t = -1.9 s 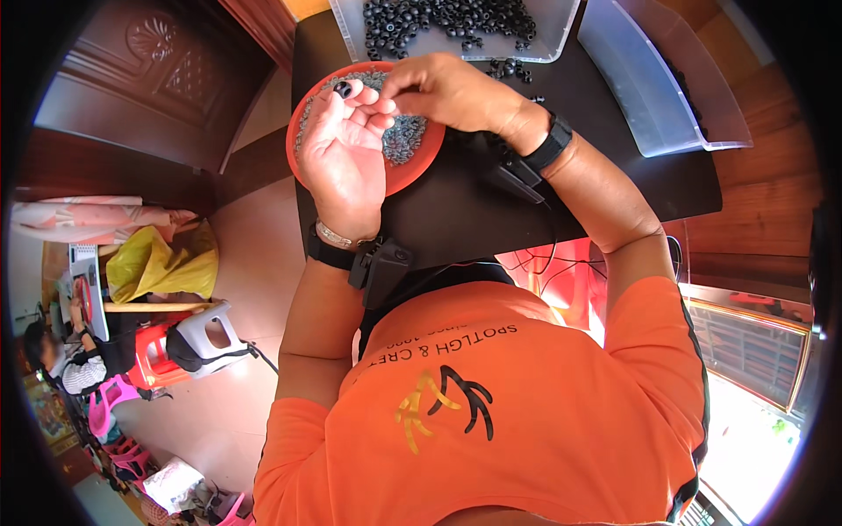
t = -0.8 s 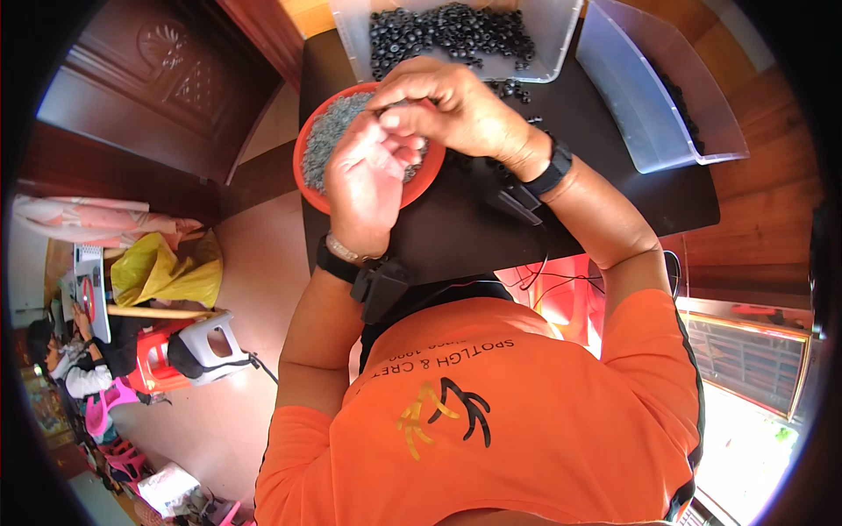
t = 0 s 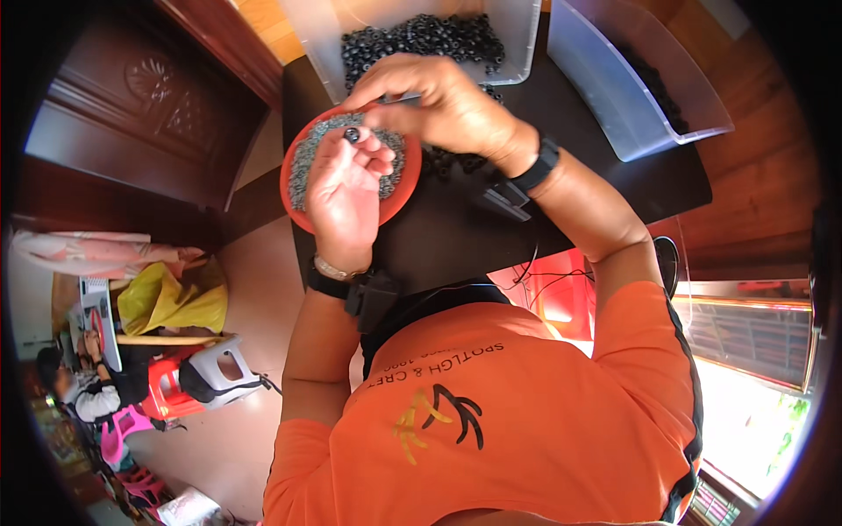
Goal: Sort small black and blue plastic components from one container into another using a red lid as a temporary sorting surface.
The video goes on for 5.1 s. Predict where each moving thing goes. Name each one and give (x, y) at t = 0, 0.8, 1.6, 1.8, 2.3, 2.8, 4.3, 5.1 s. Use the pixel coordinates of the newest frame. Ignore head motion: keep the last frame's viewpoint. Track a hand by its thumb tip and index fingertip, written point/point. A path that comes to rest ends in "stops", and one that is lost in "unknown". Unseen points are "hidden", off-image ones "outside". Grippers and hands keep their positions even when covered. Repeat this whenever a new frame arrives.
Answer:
small black plastic socket: (351, 134) (360, 137) (378, 137) (373, 137) (380, 139) (385, 141) hidden hidden
tiny translucent blue insert: (351, 134) (360, 135) (380, 137) (374, 135) (381, 137) hidden hidden hidden
small black plastic cap: hidden hidden (387, 116) (375, 121) (385, 123) (382, 132) hidden hidden
left hand: (335, 144)/(351, 129) (342, 145)/(362, 134) (361, 144)/(382, 134) (353, 142)/(375, 132) (359, 142)/(383, 136) (365, 142)/(387, 140) (342, 142)/(364, 125) (339, 140)/(358, 139)
right hand: (373, 122)/(351, 107) (505, 96)/(502, 87) (397, 119)/(387, 116) (385, 119)/(372, 119) (394, 118)/(381, 116) (389, 128)/(384, 124) (365, 153)/(357, 141) (509, 77)/(505, 65)

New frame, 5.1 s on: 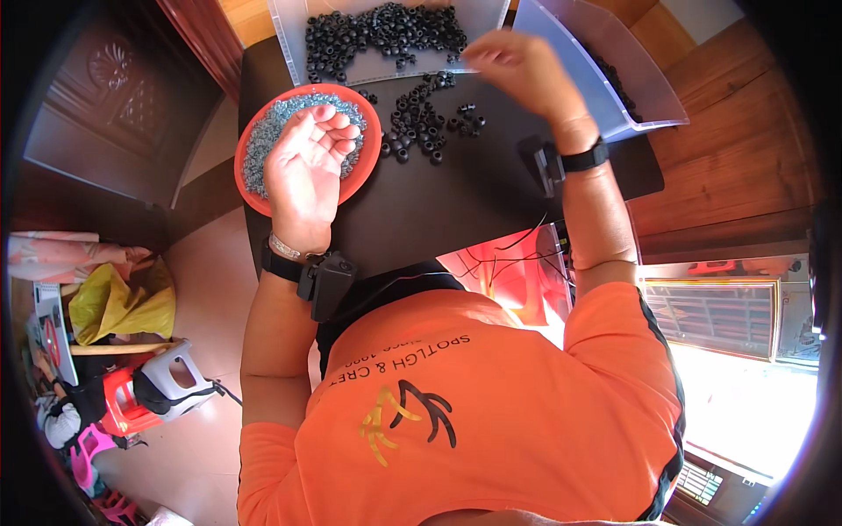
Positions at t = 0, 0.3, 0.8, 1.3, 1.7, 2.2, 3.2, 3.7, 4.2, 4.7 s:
small black plastic socket: hidden hidden (362, 108) (350, 114) (344, 110) (245, 112) (255, 107) stops
left hand: (304, 114)/(324, 114) (314, 113)/(335, 113) (336, 115)/(357, 109) (330, 116)/(353, 103) (325, 113)/(347, 106) (233, 121)/(253, 106) (241, 119)/(262, 103) stops
right hand: (479, 64)/(476, 53) (447, 121)/(446, 108) (370, 125)/(359, 103) (359, 130)/(346, 104) (354, 116)/(343, 99) (339, 152)/(330, 146) (333, 143)/(329, 137) (334, 161)/(328, 155) (330, 148)/(323, 144) (334, 162)/(334, 157)

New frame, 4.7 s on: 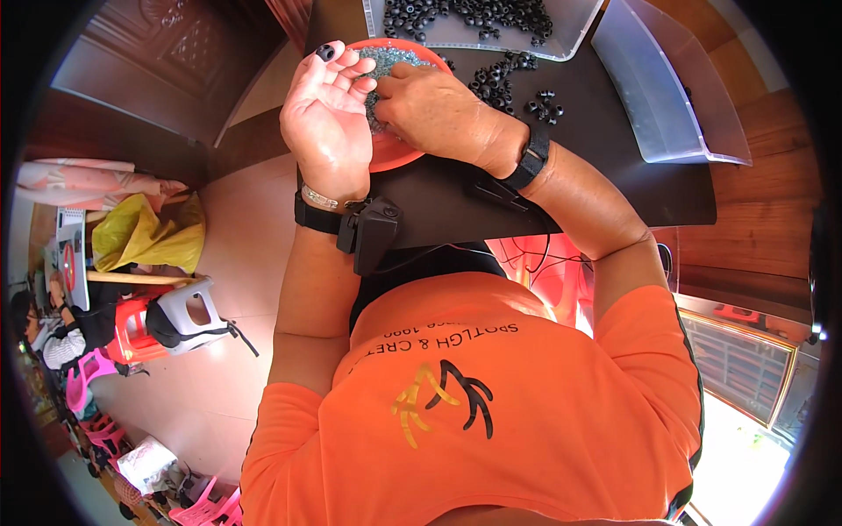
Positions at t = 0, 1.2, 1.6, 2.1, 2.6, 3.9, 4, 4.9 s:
small black plastic socket: (325, 53) (401, 65) (392, 65) (400, 65) (340, 148) (404, 181) (400, 182) (400, 188)
tiny translucent blue insert: hidden (400, 54) hidden hidden hidden (404, 179) (400, 182) hidden
small black plastic cap: hidden hidden hidden hidden hidden (436, 117) (415, 134) (399, 181)
left hand: (307, 61)/(334, 48) (378, 68)/(401, 61) (374, 65)/(398, 61) (379, 66)/(399, 58) (321, 154)/(353, 146) (375, 183)/(413, 180) (371, 185)/(414, 177) (371, 189)/(409, 181)
right hand: (399, 123)/(400, 117) (414, 55)/(396, 48) (405, 70)/(391, 52) (406, 80)/(398, 57) (543, 63)/(537, 51) (446, 116)/(423, 106) (430, 131)/(407, 121) (415, 182)/(392, 172)

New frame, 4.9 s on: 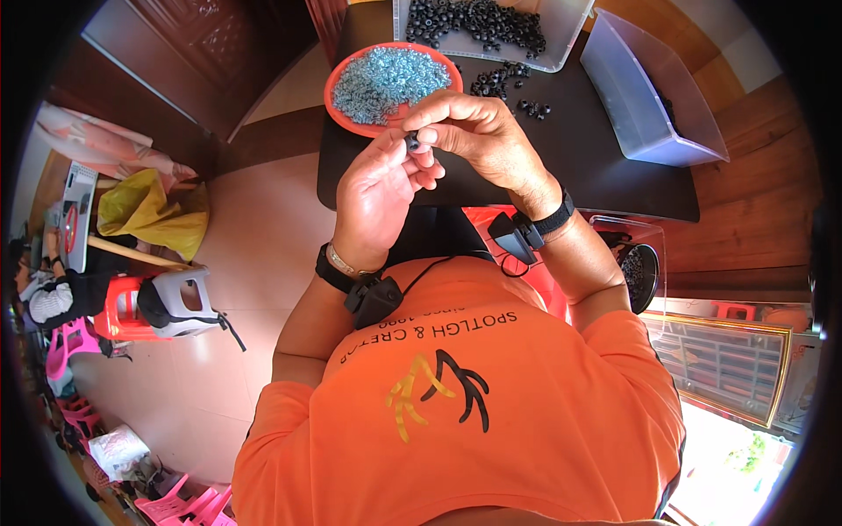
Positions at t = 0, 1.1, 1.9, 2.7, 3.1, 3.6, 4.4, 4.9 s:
small black plastic socket: hidden hidden hidden hidden (540, 108) (455, 117) (397, 144) (413, 150)
right hand: (425, 136)/(407, 126) (418, 156)/(422, 140) (741, 423)/(759, 417) (607, 144)/(598, 106) (548, 112)/(542, 98) (466, 128)/(450, 95) (412, 168)/(400, 134) (418, 167)/(409, 144)

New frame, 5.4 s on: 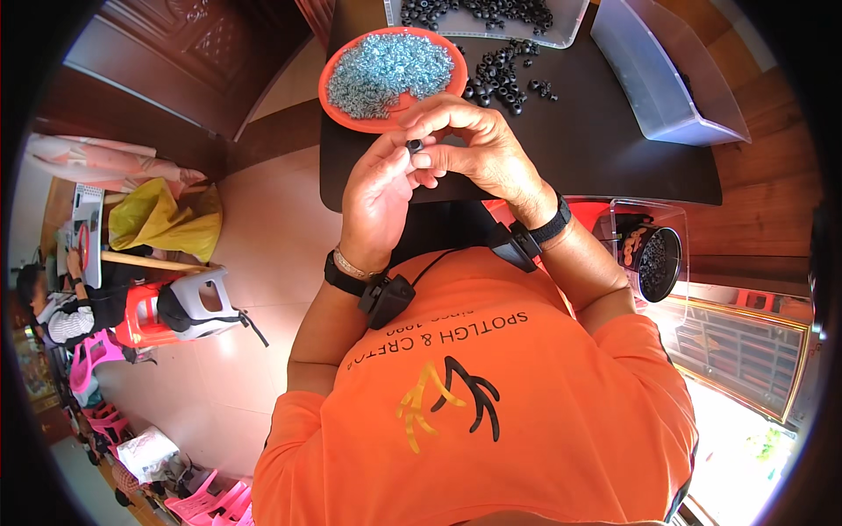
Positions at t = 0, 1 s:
small black plastic socket: (413, 145) (358, 134)
left hand: (396, 148)/(421, 137) (344, 138)/(363, 133)
right hand: (420, 164)/(413, 140) (412, 96)/(405, 94)

